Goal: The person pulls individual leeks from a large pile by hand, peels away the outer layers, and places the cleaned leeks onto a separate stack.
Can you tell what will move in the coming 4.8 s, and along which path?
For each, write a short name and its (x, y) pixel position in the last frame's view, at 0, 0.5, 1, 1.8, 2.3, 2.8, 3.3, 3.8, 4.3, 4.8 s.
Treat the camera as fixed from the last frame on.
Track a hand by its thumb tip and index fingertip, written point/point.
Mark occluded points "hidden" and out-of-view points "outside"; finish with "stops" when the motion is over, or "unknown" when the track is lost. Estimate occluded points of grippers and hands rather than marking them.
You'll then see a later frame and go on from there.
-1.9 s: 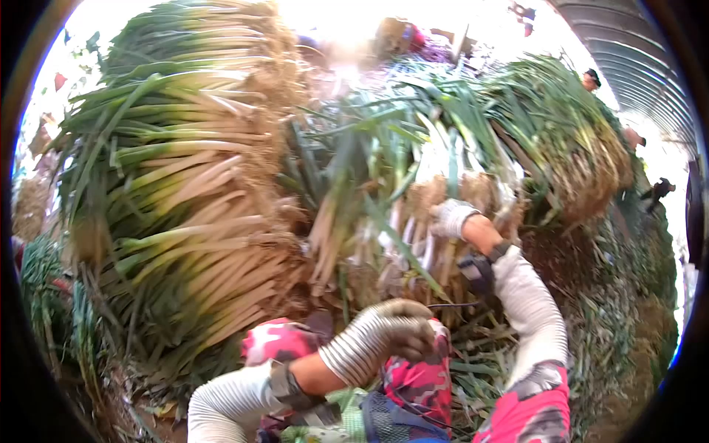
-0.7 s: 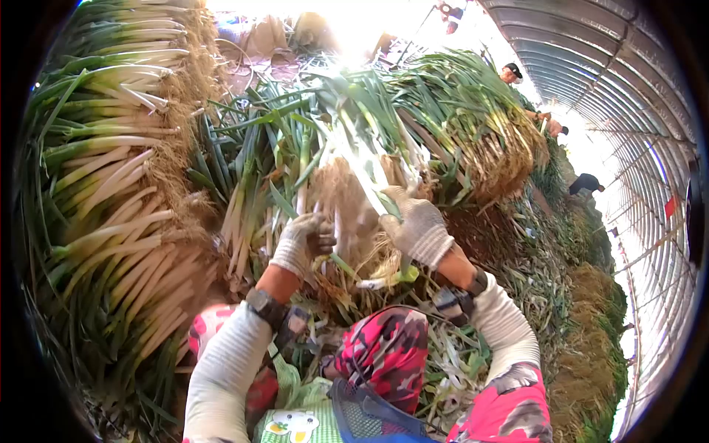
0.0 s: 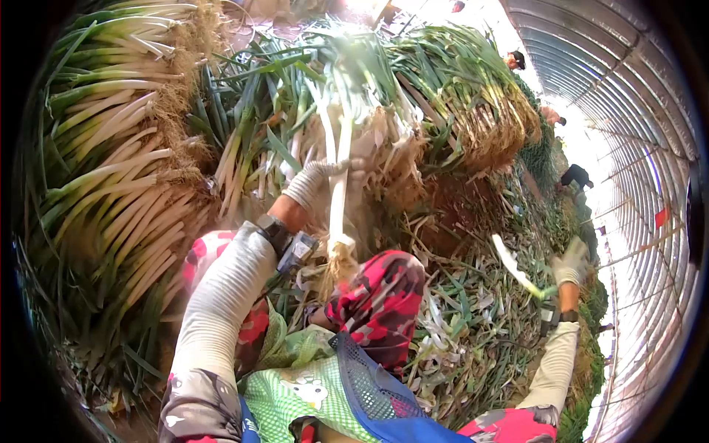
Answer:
bunch of leeks: (338, 155) (324, 142) (312, 163) (299, 131) (345, 150) (348, 169) (312, 148) (301, 153) (309, 152) (300, 156)
peeled leek leaf: (518, 271) (331, 261) hidden hidden hidden hidden hidden hidden hidden hidden
left hand: (347, 163)/(357, 159) (332, 128)/(337, 113) (322, 152)/(325, 149) (324, 146)/(316, 137) (356, 158)/(358, 156) (361, 170)/(358, 164) (320, 141)/(323, 136) (311, 144)/(310, 143) (321, 143)/(315, 140) (306, 149)/(307, 144)
right hand: (557, 249)/(569, 231) (380, 246)/(373, 237) (411, 198)/(413, 189) (360, 125)/(383, 113) (373, 213)/(378, 194) (417, 296)/(414, 288) (404, 253)/(410, 229) (384, 264)/(376, 264) (370, 248)/(375, 246) (360, 229)/(376, 215)

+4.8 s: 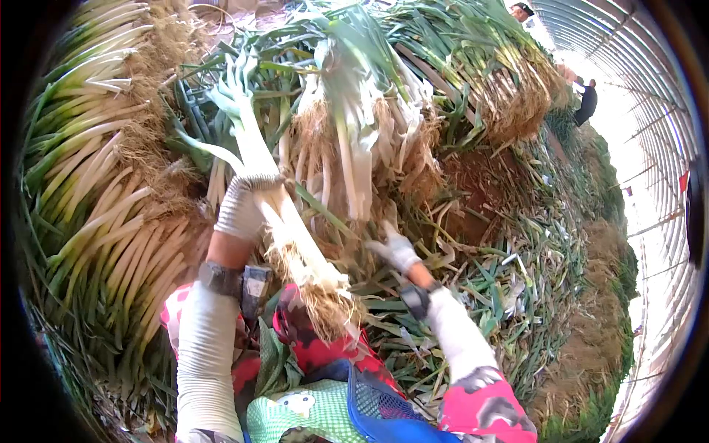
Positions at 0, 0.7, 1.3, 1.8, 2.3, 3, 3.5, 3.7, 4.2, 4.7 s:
bunch of leeks: (266, 186) (312, 188) (318, 191) (263, 201) (261, 192) (269, 181) (279, 196) (276, 192) (282, 197) (262, 207)
left hand: (271, 176)/(274, 166) (321, 193)/(327, 179) (316, 182)/(319, 172) (243, 187)/(256, 151) (271, 190)/(271, 186) (287, 177)/(283, 176) (282, 186)/(280, 184) (281, 181)/(280, 181) (286, 185)/(290, 187) (265, 196)/(273, 195)
right hand: (367, 245)/(386, 222) (364, 253)/(370, 240) (397, 312)/(398, 290) (444, 343)/(453, 332) (378, 134)/(381, 126) (366, 116)/(373, 117) (427, 202)/(431, 198) (427, 155)/(432, 146) (434, 140)/(447, 129) (378, 176)/(387, 175)

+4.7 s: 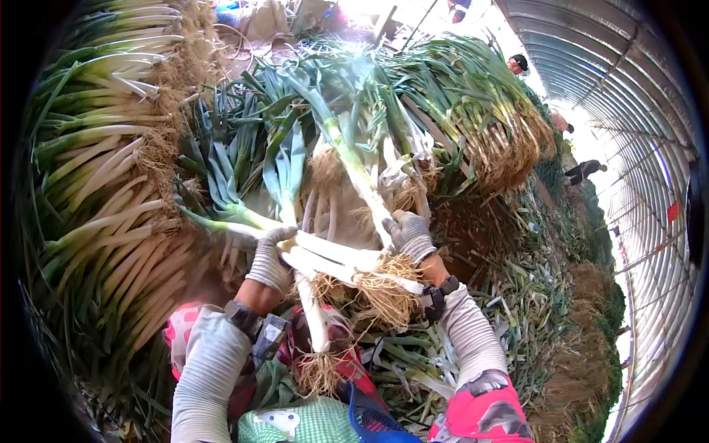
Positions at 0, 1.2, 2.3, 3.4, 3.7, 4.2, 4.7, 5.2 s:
bunch of leeks: (286, 238) (330, 233) (324, 217) (311, 237) (318, 227) (255, 257) (132, 425) hidden
left hand: (291, 229)/(296, 229) (343, 228)/(349, 224) (319, 209)/(322, 205) (338, 235)/(336, 231) (322, 220)/(331, 218) (287, 299)/(302, 284) unknown
right hand: (386, 221)/(393, 220) (377, 276)/(377, 272) (441, 293)/(431, 284) (344, 283)/(350, 231) (372, 319)/(388, 295) (371, 369)/(381, 329) (284, 432)/(244, 404) unknown

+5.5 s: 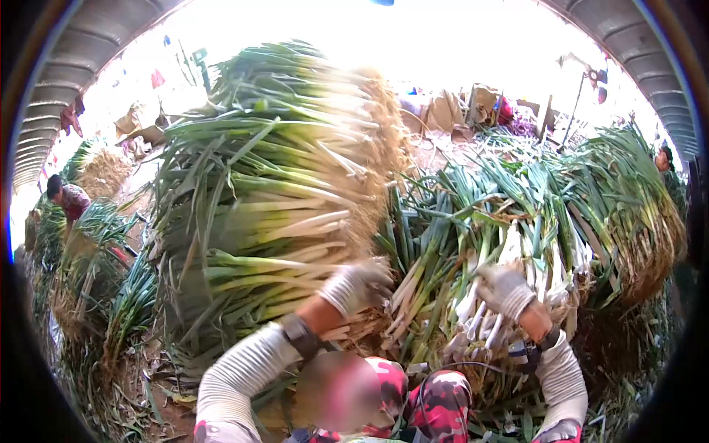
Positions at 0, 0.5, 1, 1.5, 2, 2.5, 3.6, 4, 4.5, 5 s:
bunch of leeks: hidden hidden hidden (537, 241) (544, 272) (519, 320) (473, 299) (480, 299) (488, 313) (494, 330)
left hand: (384, 276)/(391, 269) (500, 351)/(503, 349) (486, 321)/(486, 323) (487, 320)/(489, 322) (488, 322)/(490, 321) (516, 337)/(516, 331) (489, 298)/(487, 283) (499, 317)/(496, 303) (509, 322)/(506, 306) (511, 337)/(510, 330)
right hand: (480, 291)/(481, 271) (623, 304)/(624, 299) (539, 306)/(538, 299) (522, 249)/(530, 247) (541, 296)/(545, 297) (510, 384)/(516, 386) (525, 441)/(529, 439) (556, 296)/(563, 283) (534, 341)/(543, 334) (503, 422)/(510, 410)

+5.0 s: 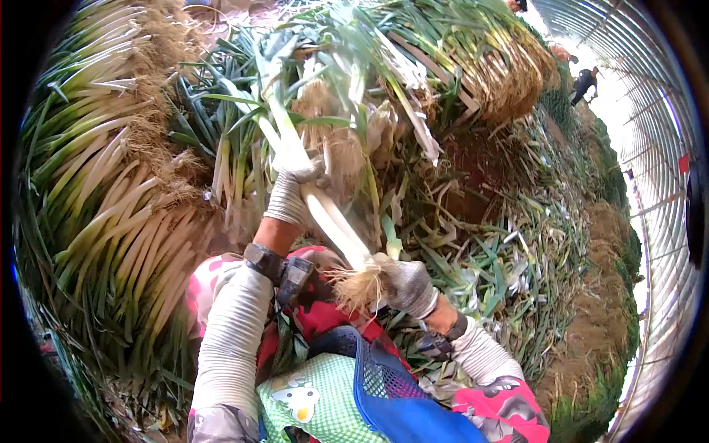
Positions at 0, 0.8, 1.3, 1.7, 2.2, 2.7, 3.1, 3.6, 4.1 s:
bunch of leeks: (297, 166) (260, 158) (269, 164) (243, 157) (298, 168) (252, 144) (253, 141) (253, 147) (275, 177)
left hand: (321, 166)/(321, 159) (281, 150)/(277, 139) (291, 167)/(296, 159) (265, 150)/(267, 148) (336, 195)/(321, 172) (274, 152)/(275, 138) (271, 152)/(275, 144) (273, 153)/(276, 151) (286, 179)/(299, 166)
right hand: (375, 276)/(372, 258) (371, 194)/(378, 187) (322, 221)/(319, 184) (446, 291)/(443, 283) (289, 97)/(280, 74) (467, 70)/(470, 68) (311, 83)/(323, 72) (320, 108)/(337, 107) (385, 226)/(395, 216)

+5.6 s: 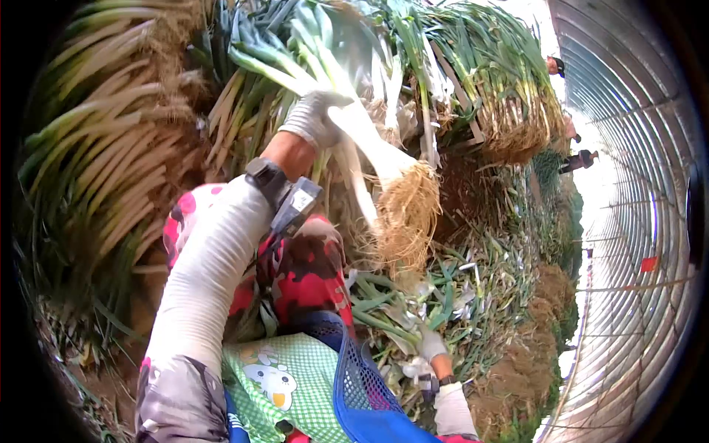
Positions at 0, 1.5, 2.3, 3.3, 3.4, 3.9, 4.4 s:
single leek: hidden hidden hidden (330, 143) (330, 143) (323, 124) (342, 144)

